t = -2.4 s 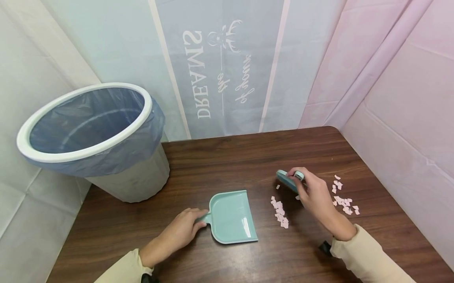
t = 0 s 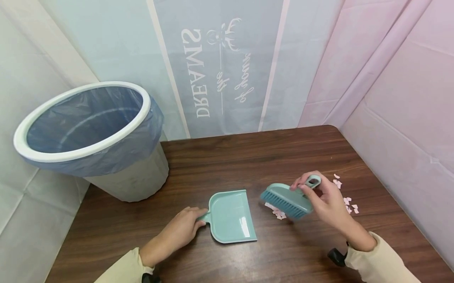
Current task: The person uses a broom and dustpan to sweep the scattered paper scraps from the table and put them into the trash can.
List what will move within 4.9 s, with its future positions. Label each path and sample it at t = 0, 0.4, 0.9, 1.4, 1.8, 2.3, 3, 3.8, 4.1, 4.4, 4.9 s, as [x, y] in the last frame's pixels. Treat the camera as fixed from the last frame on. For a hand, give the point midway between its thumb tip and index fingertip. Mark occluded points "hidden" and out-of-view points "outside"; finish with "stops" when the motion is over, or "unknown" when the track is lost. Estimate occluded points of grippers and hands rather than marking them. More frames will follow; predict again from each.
small teal hand broom: [289, 199] [303, 195] [297, 192] [273, 196] [260, 197] [252, 200] [244, 206] [268, 197] [264, 185] [261, 186] [262, 192]
pile of pink paper scraps: [277, 212] [277, 212] [277, 212] [269, 213] [256, 214] [249, 219] [237, 220] stops
right hand: [304, 187] [312, 184] [298, 188] [270, 191] [258, 191] [250, 194] [249, 191] [269, 181] [267, 178] [264, 181] [265, 185]

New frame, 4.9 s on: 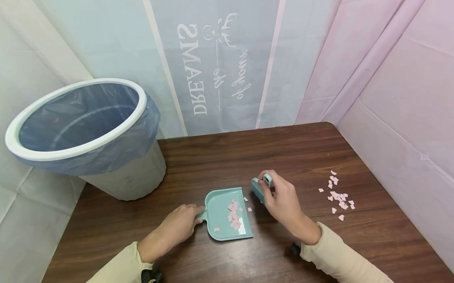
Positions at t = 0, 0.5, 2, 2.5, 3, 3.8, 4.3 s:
teal plastic dustpan: [227, 214] [227, 214] [226, 214] [227, 214] [227, 214] [224, 211] [220, 204]
small teal hand broom: [260, 189] [251, 207] [258, 199] [255, 201] [264, 199] [293, 196] [294, 196]
pile of pink paper scraps: [234, 215] [234, 215] [234, 215] [234, 215] [234, 215] [232, 211] [227, 204]
left hand: [205, 217] [205, 217] [205, 217] [205, 217] [205, 217] [203, 217] [196, 211]
right hand: [263, 182] [253, 192] [261, 181] [263, 182] [273, 181] [307, 176] [309, 176]

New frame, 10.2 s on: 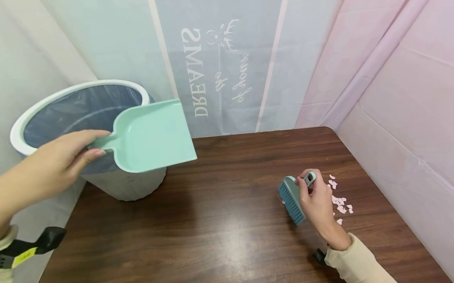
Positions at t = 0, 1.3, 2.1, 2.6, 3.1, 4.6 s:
teal plastic dustpan: [152, 137] [212, 194] [221, 212] stops
small teal hand broom: [293, 198] [292, 198] [292, 198] [292, 198] [295, 197] [357, 191]
left hand: [108, 144] [186, 201] [199, 216] stops
right hand: [306, 178] [306, 177] [306, 177] [306, 177] [310, 176] [374, 168]

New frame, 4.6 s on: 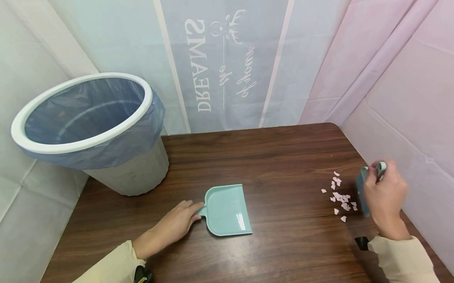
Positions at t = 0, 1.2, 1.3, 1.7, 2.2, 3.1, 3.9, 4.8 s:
small teal hand broom: [364, 189] [344, 185] [342, 187] [340, 192] [329, 194] [303, 195] [282, 189] [272, 170]
pile of pink paper scraps: [340, 197] [338, 198] [336, 198] [333, 201] [323, 202] [297, 203] [274, 202] [273, 201]
right hand: [382, 166] [355, 168] [354, 170] [351, 175] [339, 175] [308, 177] [292, 172] [281, 174]

